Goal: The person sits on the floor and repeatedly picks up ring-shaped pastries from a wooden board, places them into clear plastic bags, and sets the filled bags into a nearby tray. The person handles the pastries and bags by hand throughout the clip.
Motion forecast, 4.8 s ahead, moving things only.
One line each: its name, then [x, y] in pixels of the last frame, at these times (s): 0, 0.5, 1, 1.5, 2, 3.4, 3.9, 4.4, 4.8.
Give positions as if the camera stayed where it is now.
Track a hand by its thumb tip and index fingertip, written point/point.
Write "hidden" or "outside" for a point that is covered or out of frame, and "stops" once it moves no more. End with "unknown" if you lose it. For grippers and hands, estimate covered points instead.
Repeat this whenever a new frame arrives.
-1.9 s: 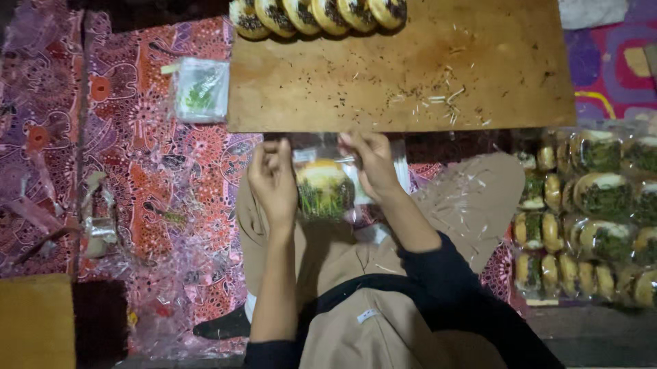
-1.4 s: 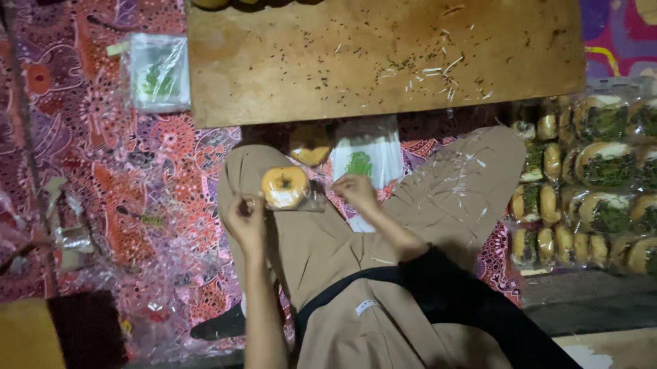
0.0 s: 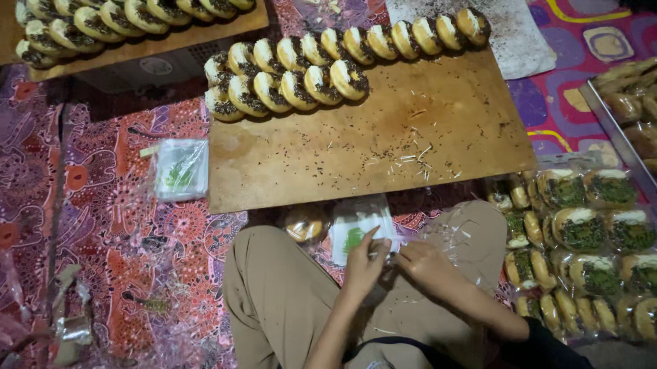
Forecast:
ring pastry with cream and chocolate sprinkles: [350, 80] [350, 80] [350, 80] [374, 95] [376, 142] [290, 274] [324, 273] [386, 358] [360, 356]
clear plastic bag with green print: [384, 262] [400, 248] [281, 228] [280, 273] [270, 241] [296, 258] [326, 260] [384, 327] [360, 329]
left hand: [386, 244]/[381, 232] [419, 280]/[429, 255] [264, 220]/[259, 211] [230, 277]/[256, 256] [230, 242]/[258, 215] [287, 279]/[295, 215] [300, 279]/[308, 249] [376, 344]/[370, 335] [362, 359]/[356, 362]
right hand: [405, 268]/[401, 259] [378, 255]/[373, 232] [341, 163]/[340, 149] [367, 116]/[401, 73] [364, 162]/[394, 134] [314, 285]/[307, 233] [330, 261]/[329, 249] [417, 324]/[416, 298] [378, 344]/[377, 334]

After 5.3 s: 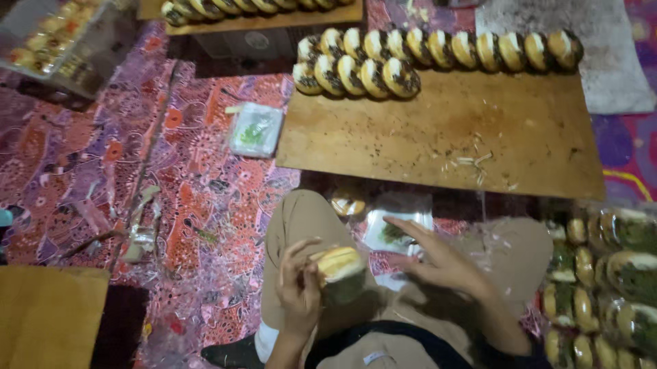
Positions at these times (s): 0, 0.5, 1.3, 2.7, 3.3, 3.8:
bagged ring pastry: [348, 203] hidden hidden [594, 338] outside hidden
ring pastry with cream and chocolate sprinkles: [341, 271] [333, 217] [354, 220] [590, 362] outside outside
clear plastic bag with green print: [341, 274] [334, 218] [354, 223] [590, 365] outside outside
left hand: [313, 265]/[314, 256] [306, 216]/[305, 216] [347, 211]/[332, 191] [497, 358]/[523, 358] [417, 291]/[416, 260] [403, 274]/[396, 238]
right hand: [400, 270]/[395, 229] [359, 218]/[358, 216] [362, 240]/[374, 232] outside outside [418, 270]/[415, 260]

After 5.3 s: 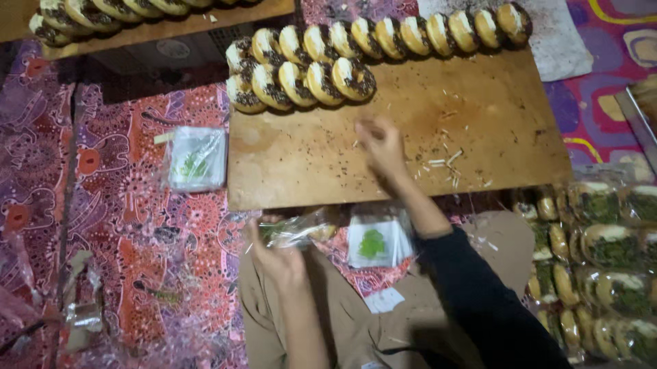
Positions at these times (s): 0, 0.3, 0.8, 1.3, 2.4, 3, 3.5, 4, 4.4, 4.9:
ring pastry with cream and chocolate sprinkles: [353, 79] [359, 74] [367, 132] [354, 246] [406, 287] [397, 288] [346, 301] [310, 299] [279, 269] [333, 282]
clear plastic bag with green print: [292, 230] [318, 250] [277, 252] [337, 252] [429, 338] [421, 333] [364, 344] [312, 320] [280, 282] [334, 293]
left hand: [255, 219]/[265, 213] [274, 243]/[291, 225] [240, 256]/[259, 238] [280, 259]/[300, 220] [403, 344]/[390, 328] [399, 361]/[402, 350] [355, 365]/[348, 362] [261, 287]/[265, 292] [262, 300]/[254, 302] [307, 295]/[299, 290]
right hand: [355, 147]/[360, 135] [345, 82]/[392, 57] [363, 160]/[392, 125] [353, 284]/[364, 235] [445, 311]/[431, 301] [426, 358]/[416, 345] [429, 246]/[432, 228] [316, 272]/[320, 277] [306, 266]/[307, 265] [351, 300]/[344, 281]

